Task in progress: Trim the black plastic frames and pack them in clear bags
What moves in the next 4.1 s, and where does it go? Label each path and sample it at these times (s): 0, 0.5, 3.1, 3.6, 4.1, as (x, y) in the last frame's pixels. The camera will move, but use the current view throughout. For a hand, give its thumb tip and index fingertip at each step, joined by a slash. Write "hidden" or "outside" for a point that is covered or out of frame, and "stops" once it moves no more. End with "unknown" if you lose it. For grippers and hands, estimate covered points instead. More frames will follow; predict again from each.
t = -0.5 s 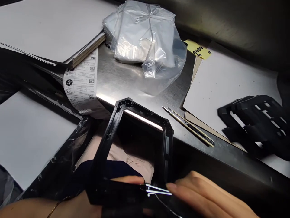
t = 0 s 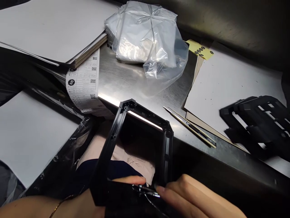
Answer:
black plastic frame: (135, 156) (135, 156) hidden hidden (149, 126)
left hand: (135, 195)/(146, 191) outside/(149, 187) unknown

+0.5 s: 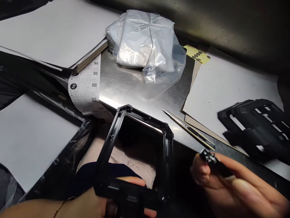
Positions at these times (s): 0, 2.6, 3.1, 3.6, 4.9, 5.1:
black plastic frame: (135, 159) hidden hidden (147, 130) (63, 163) (93, 155)
clear plastic bag: (164, 70) (164, 70) (164, 70) (164, 70) (123, 153) (132, 147)

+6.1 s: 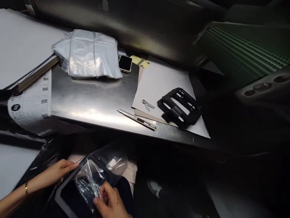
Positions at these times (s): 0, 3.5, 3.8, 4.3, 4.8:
black plastic frame: (84, 191) outside stops
clear plastic bag: (97, 176) outside stops
black plastic frame: (179, 105) (88, 157) (101, 143) (93, 148) (84, 154)
left hand: (80, 165)/(73, 175) (56, 143)/(61, 146) (51, 171)/(70, 147) unknown
right hand: (94, 195)/(97, 192) (114, 155)/(105, 157) (122, 149)/(113, 147) (104, 166)/(98, 156) (147, 110)/(150, 106)

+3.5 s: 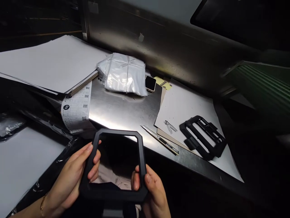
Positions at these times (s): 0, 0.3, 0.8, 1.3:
black plastic frame: (116, 165) (128, 154) (120, 157) (111, 159)
left hand: (96, 144)/(99, 148) (93, 169)/(98, 150) unknown
right hand: (145, 171)/(134, 170) (155, 168)/(143, 162) (144, 179)/(138, 168) (169, 130)/(173, 128)

